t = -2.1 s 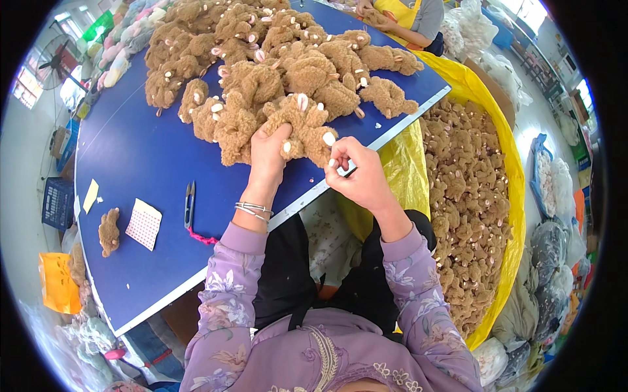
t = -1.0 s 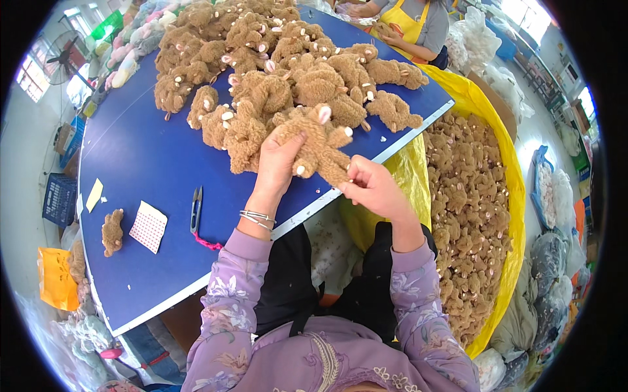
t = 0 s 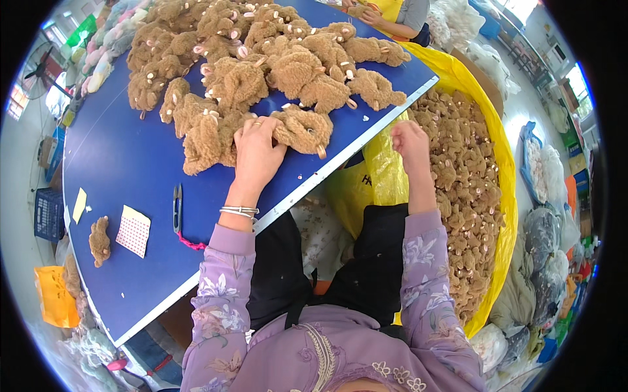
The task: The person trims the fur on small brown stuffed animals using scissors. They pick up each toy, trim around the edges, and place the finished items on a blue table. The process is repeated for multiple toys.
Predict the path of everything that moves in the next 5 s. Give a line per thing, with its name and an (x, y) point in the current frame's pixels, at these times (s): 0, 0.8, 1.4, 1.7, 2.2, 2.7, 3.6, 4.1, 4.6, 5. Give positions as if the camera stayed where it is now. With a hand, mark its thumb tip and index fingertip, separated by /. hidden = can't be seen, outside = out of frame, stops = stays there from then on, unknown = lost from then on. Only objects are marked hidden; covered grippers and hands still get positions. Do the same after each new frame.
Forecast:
brown plush toy: hidden hidden hidden hidden (373, 193) (470, 188) hidden hidden hidden hidden
brown plush toy: (302, 130) (312, 135) (313, 125) (312, 122) (309, 114) (303, 118) (301, 119) (302, 120) (308, 115) (306, 120)
thread snips with pink cord: (178, 208) (178, 208) (178, 208) (178, 208) (178, 208) (178, 208) (178, 208) (207, 192) (258, 168) (399, 105)
left hand: (279, 142)/(278, 123) (307, 146)/(309, 138) (300, 142)/(294, 143) (303, 145)/(299, 147) (293, 120)/(295, 128) (285, 121)/(287, 128) (300, 128)/(296, 131) (301, 130)/(297, 134) (306, 146)/(303, 145) (298, 135)/(300, 141)
right hand: (400, 121)/(394, 129) (319, 204)/(318, 213) (316, 232)/(321, 236) (316, 233)/(322, 234) (373, 191)/(372, 191) (499, 208)/(481, 192) (191, 226)/(201, 211) (182, 201)/(180, 192) (252, 147)/(247, 166) (411, 90)/(383, 114)

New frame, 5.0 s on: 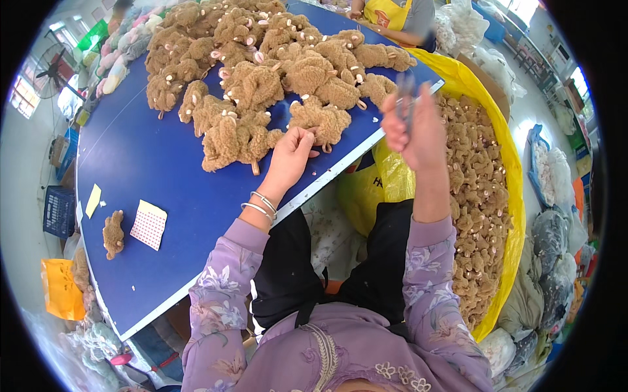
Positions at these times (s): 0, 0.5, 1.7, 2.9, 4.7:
brown plush toy: (320, 121) (326, 120) (338, 165) (323, 135) hidden
brown plush toy: (255, 137) (255, 137) (255, 137) (255, 137) (270, 140)
thread snips with pink cord: (405, 103) (335, 153) (378, 123) (366, 127) (354, 134)
left hand: (312, 134)/(314, 141) (314, 134)/(314, 144) (324, 153)/(332, 149) (299, 126)/(315, 124) (270, 139)/(269, 128)
right hand: (416, 89)/(391, 112) (338, 141)/(339, 168) (362, 131)/(356, 132) (350, 128)/(349, 136) (343, 133)/(332, 136)

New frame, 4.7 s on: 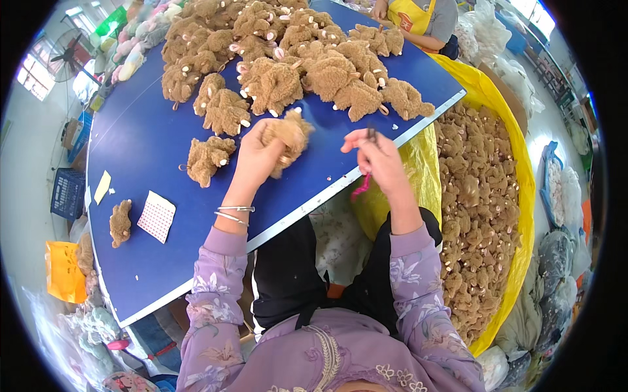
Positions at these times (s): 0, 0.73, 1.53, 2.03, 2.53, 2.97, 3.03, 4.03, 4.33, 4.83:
brown plush toy: (286, 140) (318, 146) (316, 141) (315, 137) (327, 147) (330, 160) (329, 160) (325, 138) (329, 139) (330, 140)
thread snips with pink cord: (372, 140) (372, 141) (385, 127) (394, 117) (385, 128) (354, 139) (353, 139) (341, 153) (332, 146) (334, 148)
left hand: (286, 139)/(285, 127) (309, 138)/(315, 136) unknown
right hand: (361, 138)/(350, 140) (361, 138)/(361, 140) outside/(474, 391) (384, 111)/(373, 120) (353, 132)/(361, 121) (338, 138)/(341, 140) (337, 139)/(341, 141) (331, 157)/(343, 161) stops

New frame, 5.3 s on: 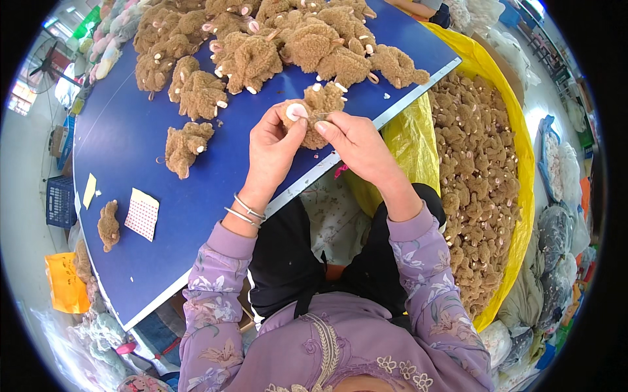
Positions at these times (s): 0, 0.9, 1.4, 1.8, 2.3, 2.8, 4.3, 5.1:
brown plush toy: (315, 115) (300, 118) (310, 119) (312, 150) (311, 102) (313, 109) (262, 103) (261, 103)
thread snips with pink cord: (319, 121) (351, 122) (349, 123) (347, 123) (366, 104) (362, 103) (337, 122) (304, 146)
left hand: (304, 120)/(304, 107) (263, 107)/(280, 106) (268, 106)/(282, 107) (275, 105)/(286, 105) (299, 112)/(303, 106) (298, 118)/(299, 122) (288, 108)/(290, 101) (287, 105)/(286, 96)
right hand: (319, 126)/(335, 135) (330, 141)/(334, 113) (353, 108)/(349, 109) (331, 134)/(331, 132) (338, 104)/(341, 106) (339, 105)/(340, 112) (304, 130)/(315, 121) (290, 144)/(295, 135)

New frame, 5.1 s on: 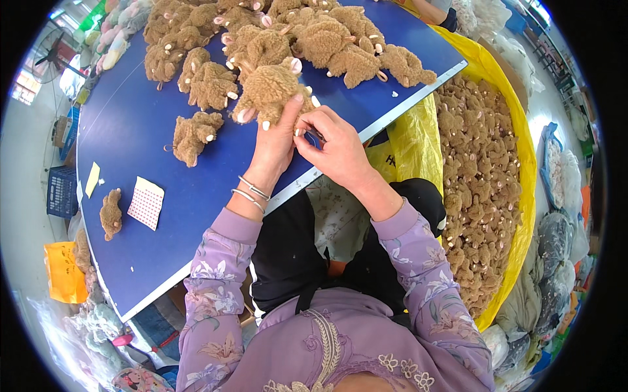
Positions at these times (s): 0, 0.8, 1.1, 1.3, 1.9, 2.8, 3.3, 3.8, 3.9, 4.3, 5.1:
brown plush toy: (272, 95) (300, 102) (316, 118) (314, 110) (311, 88) (324, 105) (320, 101) (318, 102) (317, 99) (335, 132) hidden
brown plush toy: (195, 136) (195, 136) (195, 136) (195, 136) (195, 136) (195, 136) (195, 136) (195, 136) (195, 136) (195, 136) (265, 128)
thread snips with pink cord: (314, 138) (375, 96) (367, 98) (369, 98) (356, 106) (367, 101) (363, 103) (369, 105) (378, 103) (382, 102) (374, 97)
left hand: (298, 98)/(296, 90) (322, 116)/(322, 109) (339, 132)/(338, 119) (312, 107)/(319, 106) (300, 100)/(314, 107) (312, 107)/(311, 107) (307, 111)/(304, 110) (306, 112)/(302, 111) (305, 111)/(300, 112) (311, 115)/(311, 133) (258, 120)/(264, 97)
right hand: (300, 136)/(305, 127) (349, 93)/(347, 100) (348, 93)/(343, 92) (348, 95)/(347, 104) (330, 110)/(334, 100) (342, 107)/(348, 112) (341, 106)/(343, 107) (348, 110)/(350, 110) (356, 106)/(354, 108) (362, 105)/(361, 113) (360, 91)/(346, 94)

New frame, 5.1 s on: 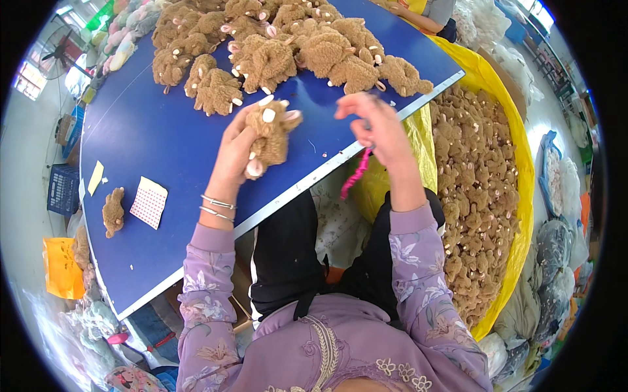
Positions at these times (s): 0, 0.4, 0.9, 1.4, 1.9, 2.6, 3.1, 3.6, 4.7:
brown plush toy: (269, 133) (320, 134) (308, 137) (327, 110) (304, 110) (298, 111) (292, 114) (230, 106) (288, 115)
thread snips with pink cord: (373, 106) (357, 113) (359, 117) (377, 102) (365, 111) (345, 129) (337, 131) (388, 117) (357, 134)
left hand: (262, 125)/(268, 104) (308, 125)/(312, 110) (295, 110)/(301, 105) (289, 101)/(309, 103) (280, 106)/(291, 99) (303, 111)/(309, 111) (306, 118)/(306, 109) (235, 104)/(239, 100) (291, 115)/(298, 116)
right hand: (359, 100)/(347, 103) (331, 118)/(334, 117) (333, 123)/(336, 123) (349, 103)/(351, 102) (343, 113)/(338, 112) (322, 135)/(323, 124) (322, 133)/(331, 125) (363, 123)/(366, 121) (330, 136)/(337, 120)

